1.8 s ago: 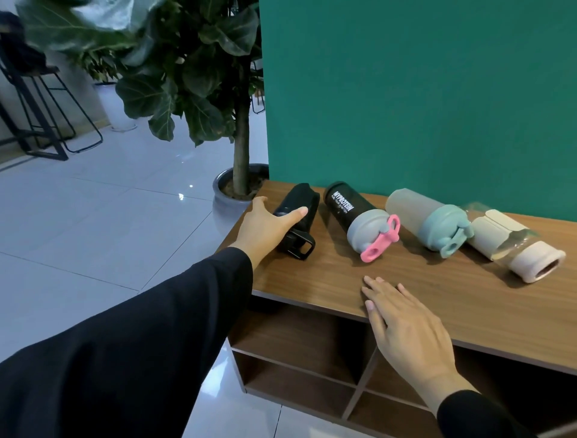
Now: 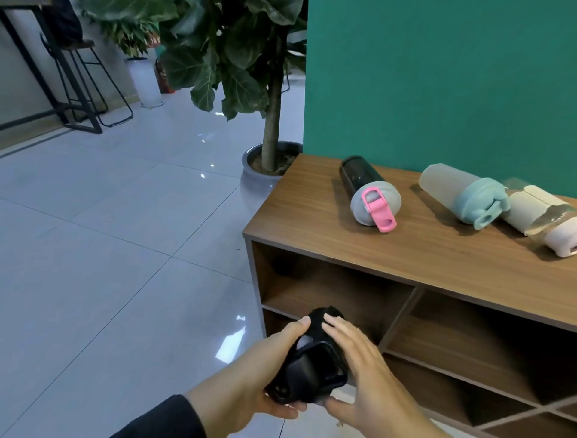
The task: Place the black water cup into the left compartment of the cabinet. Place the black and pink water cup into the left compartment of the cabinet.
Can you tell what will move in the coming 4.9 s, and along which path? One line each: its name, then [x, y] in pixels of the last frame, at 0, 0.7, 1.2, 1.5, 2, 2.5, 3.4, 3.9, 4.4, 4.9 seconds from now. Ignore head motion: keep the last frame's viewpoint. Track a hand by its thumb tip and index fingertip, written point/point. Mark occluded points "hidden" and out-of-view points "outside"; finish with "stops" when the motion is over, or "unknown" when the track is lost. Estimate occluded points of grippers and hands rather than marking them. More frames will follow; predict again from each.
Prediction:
black water bottle: [311, 359] [302, 280] stops
black shaker with grey and pink lid: [367, 191] [367, 191] [367, 191] [367, 191] [367, 191] [369, 186] [366, 333] [349, 291] [346, 287] [346, 293]
left hand: [319, 323]/[318, 356] [283, 271]/[291, 281] [288, 254]/[290, 262] [275, 274]/[282, 286] [302, 306]/[313, 317] [296, 297]/[309, 307] [327, 310]/[335, 329] [321, 302]/[323, 301] [326, 294]/[326, 286] [332, 311]/[344, 319]
right hand: [311, 407]/[313, 327] [288, 303]/[308, 285] [294, 297]/[313, 279] [304, 313]/[301, 312] [392, 191]/[441, 179] [362, 204]/[406, 176] [346, 356]/[394, 315] [330, 298]/[364, 275] [333, 296]/[364, 273] [478, 271]/[476, 275]

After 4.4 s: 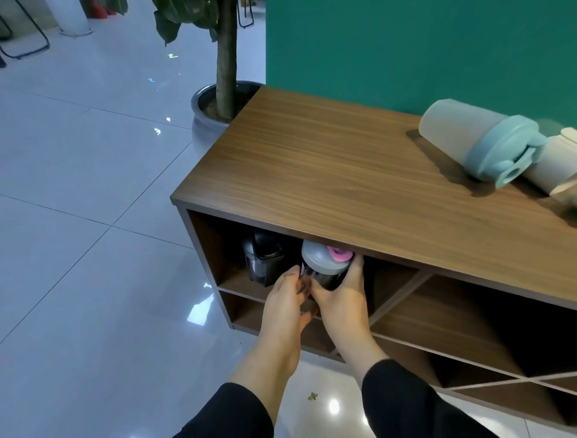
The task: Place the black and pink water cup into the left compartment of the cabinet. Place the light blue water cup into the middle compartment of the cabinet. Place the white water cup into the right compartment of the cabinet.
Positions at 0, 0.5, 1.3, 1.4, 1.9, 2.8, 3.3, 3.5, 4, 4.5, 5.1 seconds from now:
translucent shaker with light blue lid: [481, 142] [481, 142] [475, 135] [489, 124] [459, 412] [425, 298] stops
glass bottle with white lid and sleeve: [556, 164] [556, 164] [556, 164] [556, 164] [556, 164] [556, 164] [556, 164] [556, 164] outside [528, 429] [538, 355]
left hand: [299, 276]/[299, 265] [307, 302]/[323, 311] [313, 301]/[330, 309] [314, 300]/[331, 310] [381, 326]/[419, 359] [371, 329]/[376, 344] [354, 314]/[364, 327] [353, 317]/[362, 330] [367, 322]/[372, 337] [449, 354]/[459, 372] [447, 360]/[431, 363]
right hand: [308, 278]/[347, 246] [553, 257]/[549, 264] [492, 117]/[547, 126] [506, 115]/[573, 106] outside/[550, 408] [412, 301]/[442, 281] [449, 367]/[452, 386] outside outside outside [526, 352]/[571, 330]

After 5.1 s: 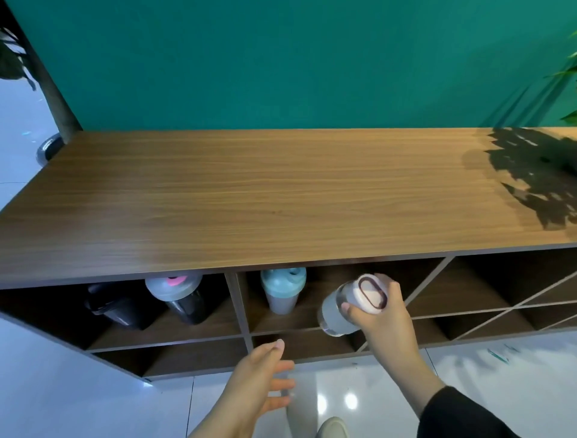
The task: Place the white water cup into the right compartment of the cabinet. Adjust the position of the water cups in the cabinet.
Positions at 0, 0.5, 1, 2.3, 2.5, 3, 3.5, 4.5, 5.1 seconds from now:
black shaker with grey and pink lid: [180, 297] [180, 297] [180, 297] [180, 297] [180, 297] [180, 297] [180, 297] [180, 297] [192, 290]
glass bottle with white lid and sleeve: [352, 305] [350, 285] stops
left hand: [282, 339]/[281, 346] [269, 334]/[278, 344] [268, 333]/[274, 341] [359, 296]/[343, 271] [349, 299]/[328, 281] [288, 317]/[262, 292] [280, 294]/[274, 282] [170, 328]/[145, 309] [178, 314]/[170, 283]
right hand: [341, 307]/[370, 276] [336, 278]/[358, 260] [339, 289]/[368, 261] [381, 285]/[371, 284] [374, 295]/[366, 302] [309, 296]/[308, 272] [305, 308]/[305, 282] [198, 330]/[213, 290] [195, 332]/[215, 289]

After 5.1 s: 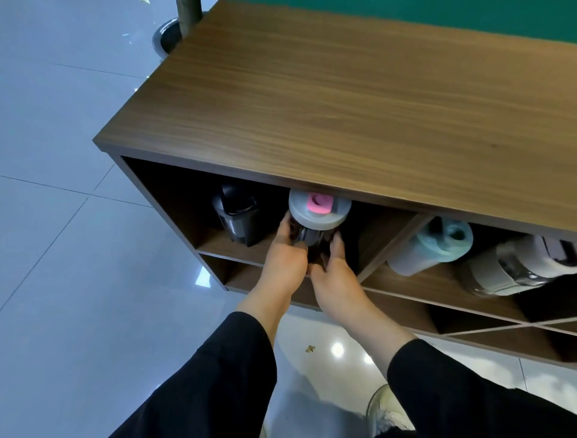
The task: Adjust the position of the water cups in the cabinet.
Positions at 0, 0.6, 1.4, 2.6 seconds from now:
left hand: [300, 243]/[293, 207] [227, 242]/[213, 227] [227, 232]/[228, 213] [228, 240]/[216, 223]
right hand: [312, 267]/[338, 227] [264, 269]/[273, 231] [254, 252]/[264, 210] [258, 240]/[273, 214]

